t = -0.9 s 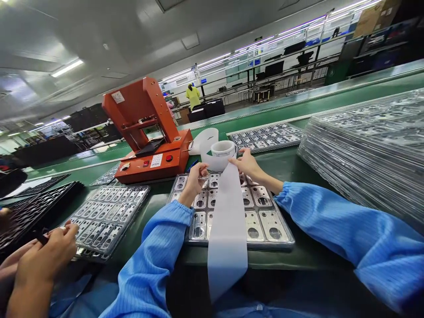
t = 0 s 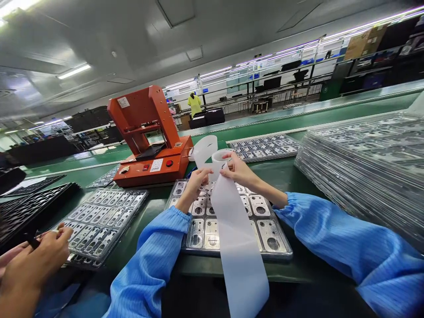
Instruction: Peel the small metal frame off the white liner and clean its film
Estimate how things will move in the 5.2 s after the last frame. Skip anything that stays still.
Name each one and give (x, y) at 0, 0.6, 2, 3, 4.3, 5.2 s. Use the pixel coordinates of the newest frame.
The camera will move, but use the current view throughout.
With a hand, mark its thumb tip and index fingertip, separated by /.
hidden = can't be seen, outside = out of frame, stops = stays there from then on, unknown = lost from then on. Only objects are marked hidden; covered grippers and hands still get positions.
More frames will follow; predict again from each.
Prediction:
thin dark rectangular frame: hidden hidden (208, 162) (240, 164) hidden (245, 178)
silver metal plate with holes: hidden hidden hidden hidden (240, 194) (220, 180)
left hand: (211, 167)/(213, 172) (217, 170)/(216, 175) (196, 156)/(197, 163) (233, 159)/(228, 171) (235, 182)/(248, 188) (232, 178)/(234, 183)
right hand: (221, 171)/(222, 161) (216, 179)/(216, 168) (229, 170)/(230, 172) (249, 174)/(247, 177) (247, 193)/(246, 167) (253, 187)/(256, 188)

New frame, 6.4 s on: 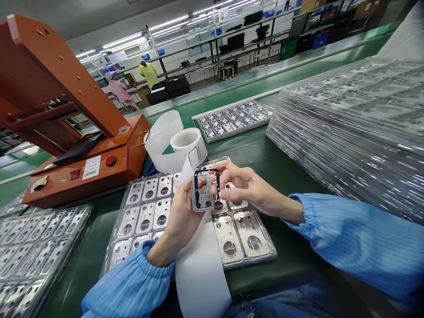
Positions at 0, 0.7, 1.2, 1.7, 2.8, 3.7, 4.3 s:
thin dark rectangular frame: (207, 188) hidden hidden (214, 140) (204, 193) stops
silver metal plate with holes: (203, 193) (198, 211) (203, 192) (214, 204) (205, 194) stops
left hand: (192, 176)/(206, 181) (200, 182)/(200, 177) (198, 181)/(199, 177) (210, 183)/(231, 202) (196, 180)/(209, 176) (201, 180)/(212, 176) (191, 177)/(205, 165)
right hand: (218, 195)/(223, 196) (207, 226)/(204, 173) (217, 198)/(216, 169) (220, 196)/(209, 160) (215, 204)/(219, 202) stops

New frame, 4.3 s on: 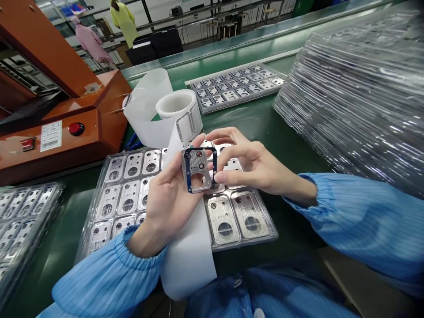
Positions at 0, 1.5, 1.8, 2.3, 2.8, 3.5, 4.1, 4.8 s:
right hand: (214, 180)/(221, 181) (213, 189)/(219, 186) (212, 185)/(217, 182) (211, 185)/(216, 181) (214, 188)/(219, 186) (212, 184)/(216, 182) (212, 189)/(217, 186) (212, 183)/(217, 182)

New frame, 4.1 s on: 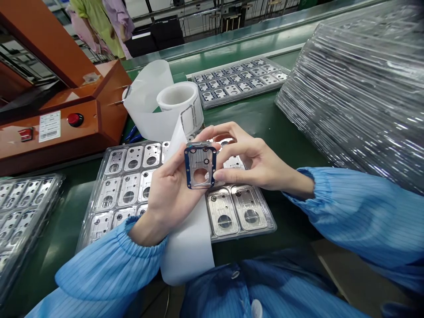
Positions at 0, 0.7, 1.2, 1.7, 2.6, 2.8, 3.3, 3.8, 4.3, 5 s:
left hand: (185, 140)/(203, 123) (186, 142)/(208, 125) (184, 142)/(205, 123) (184, 142)/(203, 124) (185, 142)/(203, 123) (185, 142)/(203, 122) (185, 141)/(204, 124) (185, 142)/(202, 123) (186, 141)/(207, 127) (190, 144)/(213, 133)
right hand: (213, 180)/(218, 178) (213, 175)/(218, 174) (213, 174)/(219, 172) (214, 171)/(220, 173) (213, 174)/(220, 173) (214, 173)/(220, 173) (214, 172)/(219, 172) (215, 169)/(219, 172) (215, 168)/(220, 170) (220, 148)/(220, 141)

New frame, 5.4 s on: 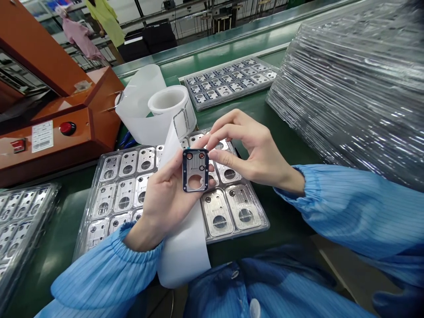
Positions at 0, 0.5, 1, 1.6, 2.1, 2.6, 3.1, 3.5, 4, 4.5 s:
left hand: (182, 149)/(204, 135) (185, 149)/(201, 132) (186, 149)/(205, 134) (186, 150)/(210, 136) (187, 149)/(209, 133) (187, 149)/(209, 135) (186, 149)/(207, 145) (187, 149)/(211, 143) (188, 149)/(211, 137) (184, 142)/(208, 142)
right hand: (208, 155)/(209, 151) (210, 158)/(214, 159) (209, 160)/(213, 160) (209, 153)/(216, 155) (208, 152)/(217, 154) (210, 151)/(218, 154) (212, 153)/(218, 156) (212, 154)/(222, 146) (211, 156)/(222, 146) (213, 153)/(229, 141)

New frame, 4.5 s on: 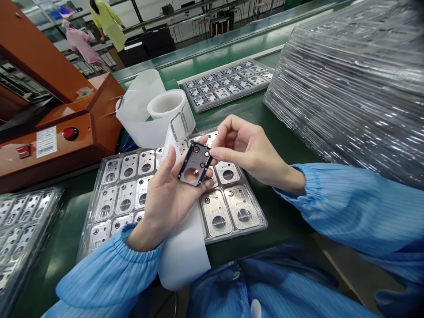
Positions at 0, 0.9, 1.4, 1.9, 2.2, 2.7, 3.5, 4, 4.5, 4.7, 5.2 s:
thin dark rectangular frame: (195, 164) (200, 171) (202, 173) (202, 180) (209, 180) (211, 172) (208, 175) (207, 176) (205, 179) (205, 180) (208, 177)
silver metal plate with holes: (195, 164) (201, 172) (203, 174) (205, 181) (209, 180) (211, 173) (209, 176) (209, 178) (207, 182) (207, 182) (208, 178)
left hand: (182, 145)/(205, 145) (218, 175)/(214, 180) (210, 166)/(211, 172) (206, 170)/(212, 179) (200, 169)/(213, 170) (193, 167)/(206, 163) (203, 171)/(206, 169) (207, 172)/(205, 173) (208, 173)/(201, 178) (207, 173)/(201, 181) (192, 168)/(205, 172)
right hand: (210, 155)/(225, 143) (210, 158)/(213, 156) (210, 161)/(219, 160) (207, 173)/(218, 169) (207, 166)/(217, 165) (209, 161)/(217, 161) (213, 165)/(216, 168) (211, 169)/(219, 169) (210, 172)/(217, 174) (210, 172)/(217, 174) (211, 168)/(218, 170)

